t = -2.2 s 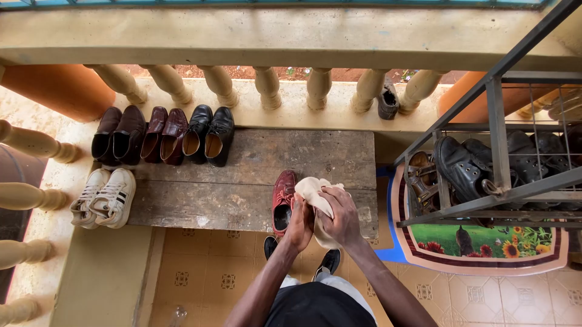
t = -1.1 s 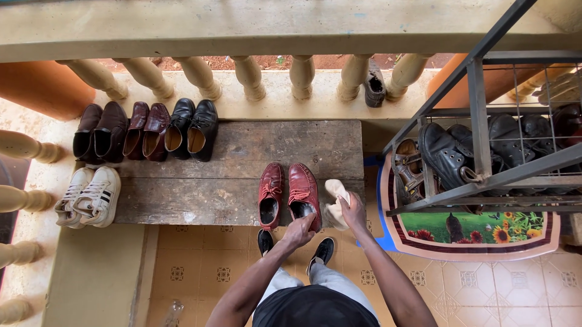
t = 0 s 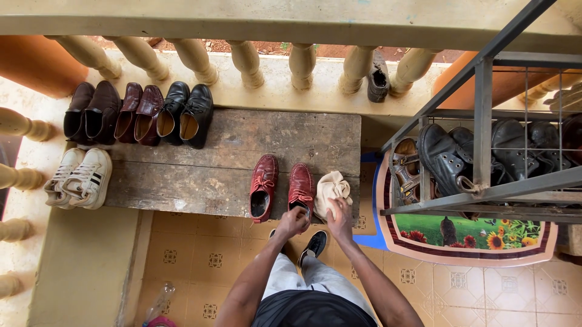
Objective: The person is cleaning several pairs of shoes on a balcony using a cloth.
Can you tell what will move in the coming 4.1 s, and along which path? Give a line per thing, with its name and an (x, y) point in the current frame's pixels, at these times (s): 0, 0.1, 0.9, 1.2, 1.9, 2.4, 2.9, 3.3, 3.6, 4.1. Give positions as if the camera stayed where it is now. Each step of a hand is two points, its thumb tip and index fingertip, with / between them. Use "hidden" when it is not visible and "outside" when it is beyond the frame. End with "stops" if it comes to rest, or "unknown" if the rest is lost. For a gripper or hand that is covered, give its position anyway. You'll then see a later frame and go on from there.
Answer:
red leather lace-up shoe: (301, 191) (301, 195) (313, 204) (318, 212) (371, 253) (448, 305) outside outside outside outside
left hand: (307, 218)/(304, 211) (298, 210)/(293, 206) (292, 230)/(294, 210) (298, 238)/(298, 218) (343, 270)/(355, 246) (419, 320)/(428, 295) outside outside outside outside
right hand: (327, 210)/(329, 199) (317, 215)/(318, 204) (310, 224)/(329, 203) (322, 236)/(335, 214) (371, 279)/(389, 265) outside/(462, 320) outside outside outside outside

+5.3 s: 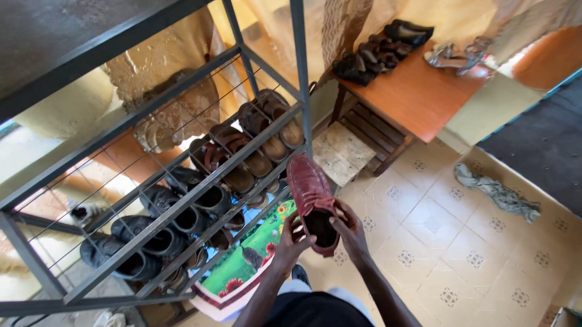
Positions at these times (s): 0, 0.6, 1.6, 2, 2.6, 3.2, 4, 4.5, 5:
red leather lace-up shoe: (313, 202) (299, 140) (262, 73) (259, 72) (260, 65) (258, 67) (257, 67) (260, 65) (264, 66)
left hand: (314, 239)/(299, 211) (311, 159)/(290, 144) (284, 82)/(263, 76) (280, 77)/(258, 75) (280, 69)/(263, 69) (276, 68)/(259, 74) (273, 62)/(258, 73) (275, 71)/(257, 68) (278, 70)/(259, 76)
right hand: (332, 219)/(335, 200) (323, 138)/(320, 125) (317, 50)/(308, 47) (292, 57)/(286, 61) (291, 53)/(287, 58) (294, 55)/(292, 65) (293, 53)/(288, 59) (296, 50)/(291, 55) (296, 53)/(295, 61)

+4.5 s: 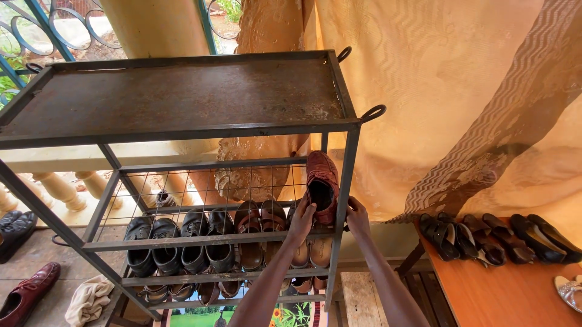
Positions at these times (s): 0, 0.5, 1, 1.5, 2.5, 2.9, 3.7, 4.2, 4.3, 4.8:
left hand: (314, 202)/(308, 190) (317, 203)/(307, 195) (313, 203)/(305, 192) (293, 243)/(297, 228) outside/(162, 312) outside outside outside outside outside
right hand: (342, 200)/(339, 199) (343, 201)/(341, 205) (355, 202)/(352, 197) (322, 246)/(323, 232) (203, 321)/(201, 304) outside/(162, 322) outside outside outside outside

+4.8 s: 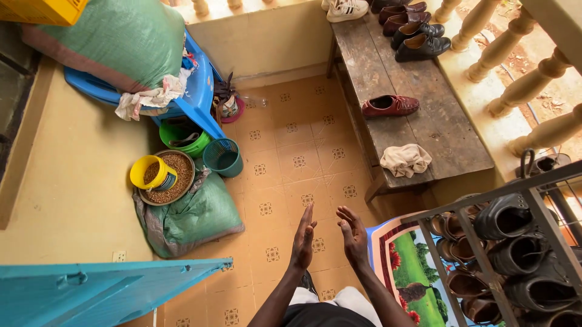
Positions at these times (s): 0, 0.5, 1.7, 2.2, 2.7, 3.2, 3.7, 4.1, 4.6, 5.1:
red leather lace-up shoe: (390, 106) (390, 106) (390, 106) (390, 106) (390, 106) (390, 106) (390, 106) (378, 102) (377, 110) (377, 110)
cream cleaning cloth: (406, 160) (406, 160) (406, 160) (406, 160) (406, 160) (406, 160) (406, 160) (406, 160) (406, 160) (393, 153)
left hand: (309, 228)/(308, 205) (306, 189)/(306, 172) (313, 90)/(317, 87) (327, 73)/(335, 75) (351, 58)/(356, 60) (372, 47)/(377, 51) (373, 61)/(377, 67) (373, 81)/(372, 84) (375, 96)/(378, 97) (375, 87)/(380, 86)
right hand: (343, 222)/(344, 207) (336, 189)/(336, 177) (337, 105)/(339, 97) (343, 90)/(349, 84) (361, 74)/(366, 69) (379, 63)/(383, 60) (377, 63)/(383, 61) (369, 81)/(376, 81) (374, 86)/(380, 88) (388, 115)/(412, 109)

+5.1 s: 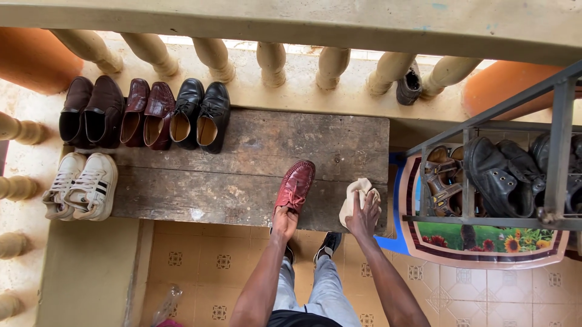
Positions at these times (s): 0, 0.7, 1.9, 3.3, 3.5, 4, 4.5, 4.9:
red leather lace-up shoe: (294, 191) (304, 206) (291, 236) (281, 229) (299, 212) (285, 222) (290, 207) (293, 219)
cream cleaning cloth: (358, 199) (324, 222) (323, 210) (295, 229) (277, 257) (312, 222) (338, 196) (335, 196)
left hand: (288, 204)/(287, 196) (309, 230)/(308, 213) (317, 254)/(320, 233) (309, 258)/(312, 241) (309, 251)/(312, 237) (311, 250)/(315, 230) (297, 243)/(304, 234) (305, 256)/(314, 252)
right hand: (349, 218)/(357, 190) (325, 244)/(329, 219) (322, 251)/(320, 234) (277, 288)/(283, 268) outside/(262, 308) (299, 284)/(302, 261) (341, 245)/(347, 215) (329, 247)/(339, 228)

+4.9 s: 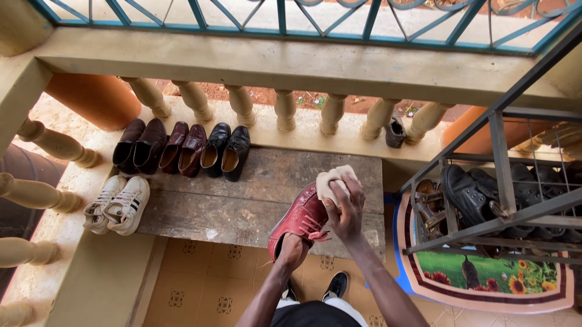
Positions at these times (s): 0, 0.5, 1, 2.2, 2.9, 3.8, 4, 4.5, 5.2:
red leather lace-up shoe: (301, 221) (301, 220) (300, 212) (302, 217) (294, 217) (303, 210) (295, 201) (305, 212) (308, 208)
cream cleaning cloth: (334, 183) (329, 180) (319, 201) (321, 190) (309, 193) (325, 187) (309, 199) (319, 182) (325, 179)
left hand: (310, 235)/(317, 231) (313, 230)/(318, 226) (308, 234)/(311, 227) (307, 227)/(315, 229) (300, 222)/(308, 221) (302, 218)/(310, 204) (287, 211)/(301, 201) (300, 217)/(312, 206) (301, 212)/(318, 202)
right hand: (326, 199)/(333, 183) (323, 198)/(321, 186) (317, 220)/(311, 209) (315, 186)/(316, 175) (296, 206)/(295, 196) (329, 177)/(326, 167) (308, 215)/(311, 198) (318, 172)/(316, 160) (322, 191)/(324, 173)

